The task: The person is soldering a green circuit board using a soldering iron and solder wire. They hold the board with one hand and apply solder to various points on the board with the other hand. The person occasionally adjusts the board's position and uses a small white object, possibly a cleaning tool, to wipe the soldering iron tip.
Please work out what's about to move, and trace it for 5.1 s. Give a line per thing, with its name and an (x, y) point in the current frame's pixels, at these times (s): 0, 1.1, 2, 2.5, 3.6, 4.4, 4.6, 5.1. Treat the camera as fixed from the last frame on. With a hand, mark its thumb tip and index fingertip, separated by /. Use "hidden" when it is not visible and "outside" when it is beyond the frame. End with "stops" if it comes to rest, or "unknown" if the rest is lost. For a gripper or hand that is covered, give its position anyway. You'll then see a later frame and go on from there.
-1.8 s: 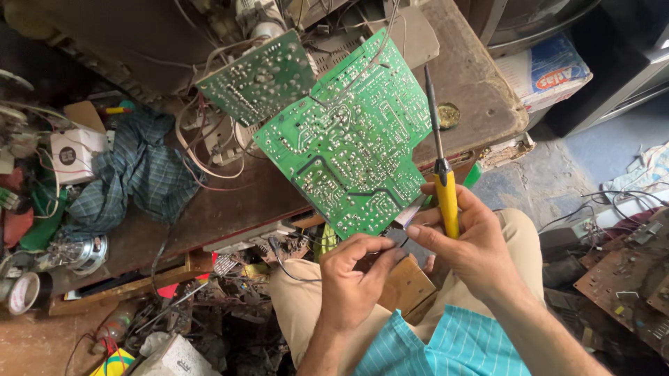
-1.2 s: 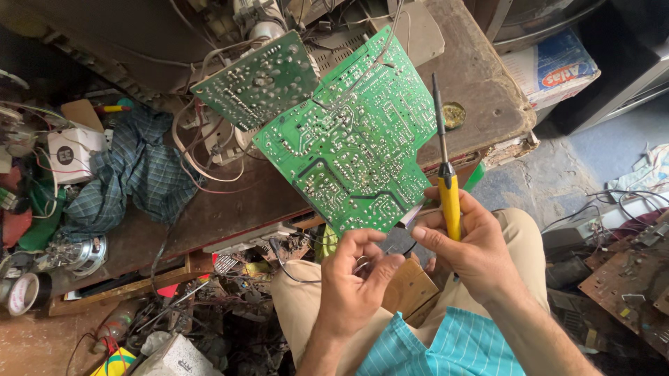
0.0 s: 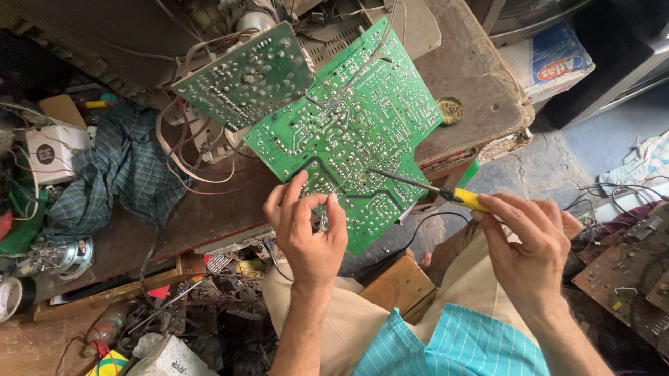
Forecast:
yellow-handled soldering iron: (447, 194) (431, 188) (435, 187) (430, 189) (436, 210) (415, 211) stops
right hand: (477, 213)/(482, 199) (459, 206)/(462, 191) (464, 207)/(468, 193) (457, 208)/(460, 192) (462, 242)/(468, 218) (444, 243)/(447, 218) stops

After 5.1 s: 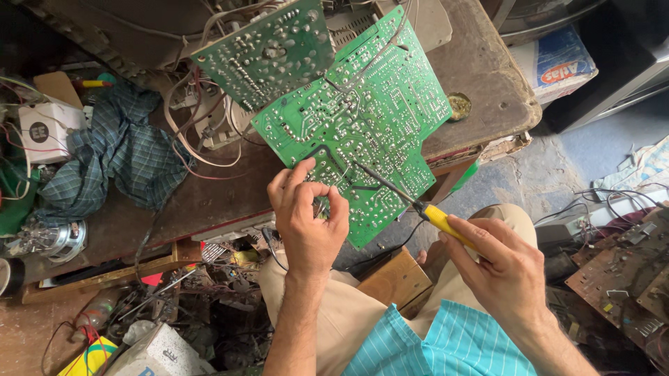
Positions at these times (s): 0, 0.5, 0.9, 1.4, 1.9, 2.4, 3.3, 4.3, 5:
yellow-handled soldering iron: (421, 208) (421, 207) (427, 207) (422, 208) (422, 208) (423, 207) (462, 204) (455, 200) (447, 196)
small coil of solder wire: (324, 206) (326, 203) (327, 203) (328, 201) (325, 202) (327, 201) (328, 209) (329, 206) (340, 201)
left hand: (332, 189)/(324, 192) (334, 188)/(326, 189) (337, 188)/(328, 188) (338, 187)/(331, 186) (335, 188)/(327, 189) (337, 189)/(328, 189) (338, 195)/(331, 198) (339, 192)/(330, 192) (353, 189)/(346, 193)
right hand: (449, 241)/(453, 216) (448, 240)/(451, 215) (454, 239)/(460, 215) (447, 239)/(453, 215) (449, 240)/(455, 216) (449, 240)/(453, 217) (492, 234)/(500, 210) (481, 221)/(491, 204) (473, 215)/(483, 201)

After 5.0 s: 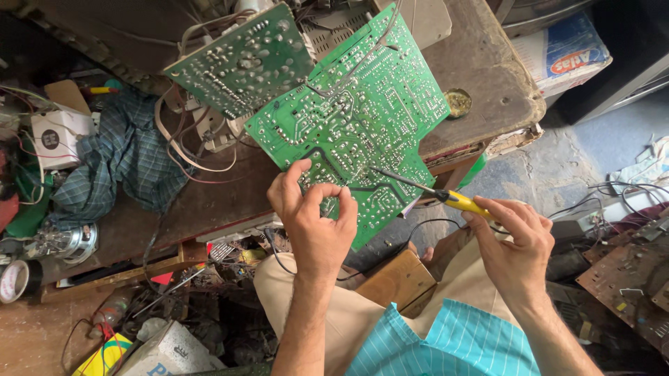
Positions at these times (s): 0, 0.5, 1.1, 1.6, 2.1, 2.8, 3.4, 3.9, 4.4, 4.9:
large green circuit board: (354, 129) (356, 129) (356, 129) (355, 128) (354, 130) (358, 131) (367, 130) stops
yellow-handled soldering iron: (442, 195) (439, 192) (438, 192) (438, 192) (438, 191) (473, 189) (456, 210) (444, 202) stops
small coil of solder wire: (332, 204) (336, 201) (338, 200) (335, 200) (332, 202) (337, 211) (344, 203) (346, 203) stops
left hand: (345, 191)/(337, 196) (348, 190)/(341, 194) (349, 189)/(342, 194) (347, 188)/(339, 191) (341, 191)/(335, 193) (344, 198)/(335, 201) (355, 191)/(346, 195) (355, 190)/(348, 194) stops
right hand: (469, 215)/(479, 200) (464, 214)/(472, 197) (463, 212)/(471, 195) (464, 212)/(471, 195) (465, 212)/(472, 195) (494, 213)/(505, 193) (480, 234)/(487, 213) (470, 226)/(473, 205) (466, 227)/(467, 206) (465, 224)/(465, 204)

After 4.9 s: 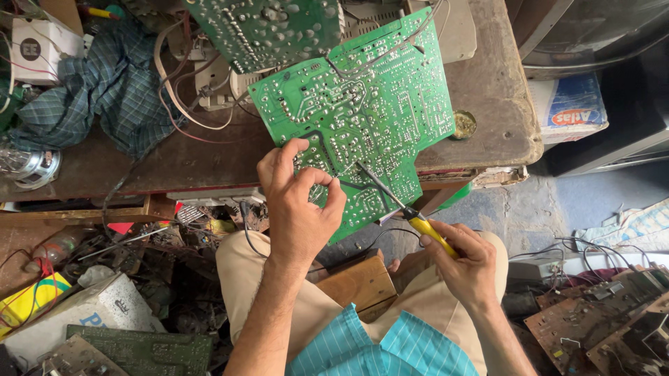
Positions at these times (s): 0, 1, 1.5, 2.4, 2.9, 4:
yellow-handled soldering iron: (410, 213) (412, 216) (411, 215) (414, 216) (426, 208) (425, 212)
right hand: (425, 240)/(431, 221) (426, 241)/(433, 223) (427, 240)/(433, 223) (429, 239)/(434, 223) (450, 236)/(456, 214) (445, 241)/(451, 220)

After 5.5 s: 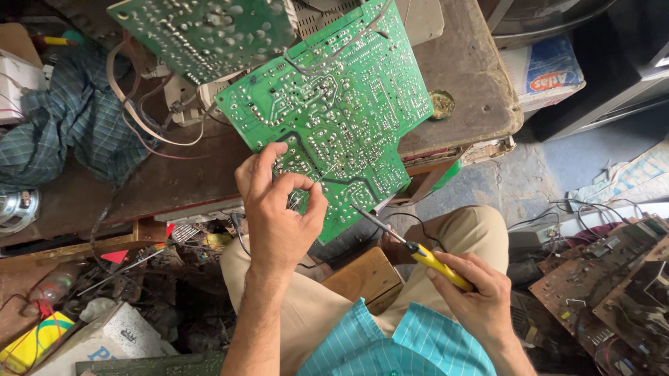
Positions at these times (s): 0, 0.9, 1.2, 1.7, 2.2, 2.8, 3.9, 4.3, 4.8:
large green circuit board: (334, 120) (348, 116) (348, 116) (334, 119) (328, 124) (331, 126) (339, 133) (333, 120) (335, 127)
yellow-handled soldering iron: (412, 248) (450, 215) (440, 168) (440, 153) (457, 90) (472, 83) (475, 124) (474, 89) (470, 95)
small coil of solder wire: (301, 198) (285, 200) (292, 166) (254, 200) (253, 206) (251, 196) (257, 179) (251, 163) (246, 185)
left hand: (314, 187)/(306, 190) (310, 172)/(298, 172) (315, 151)/(305, 146) (272, 178)/(266, 174) (275, 191)/(271, 185) (273, 176)/(265, 174) (274, 163)/(271, 166) (268, 145)/(262, 147) (264, 162)/(253, 160)
right hand: (432, 271)/(439, 252) (463, 243)/(468, 225) (440, 205)/(443, 189) (430, 185)/(426, 171) (448, 124)/(443, 116) (463, 122)/(452, 115) (466, 159)/(454, 152) (463, 128)/(454, 122) (459, 131)/(451, 124)

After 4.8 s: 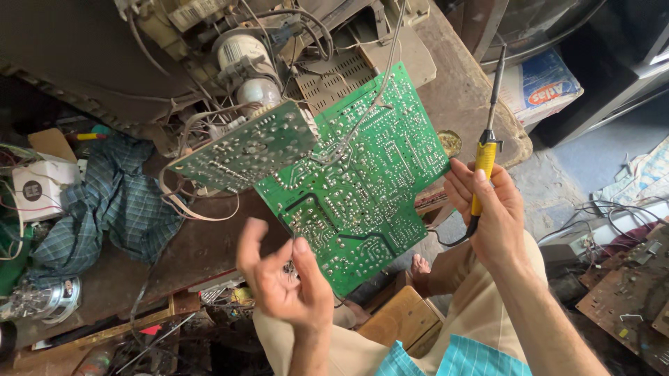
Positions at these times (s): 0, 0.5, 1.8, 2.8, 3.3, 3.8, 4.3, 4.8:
yellow-handled soldering iron: (487, 138) (493, 144) (401, 242) (395, 240) (398, 242) (394, 241) (392, 240) (488, 166)
small coil of solder wire: (291, 266) (328, 189) stops
left hand: (304, 241)/(294, 241) (345, 179)/(339, 175) (343, 181)/(338, 181) (338, 178)/(332, 176) (341, 183)/(337, 182) (343, 183)/(339, 181) (338, 178)/(332, 178) (338, 179)/(332, 179)
right hand: (482, 173)/(472, 167) (490, 178)/(478, 173) (411, 279)/(418, 258) (402, 279)/(410, 261) (406, 280)/(414, 264) (402, 280)/(410, 263) (399, 281)/(407, 264) (511, 198)/(521, 169)

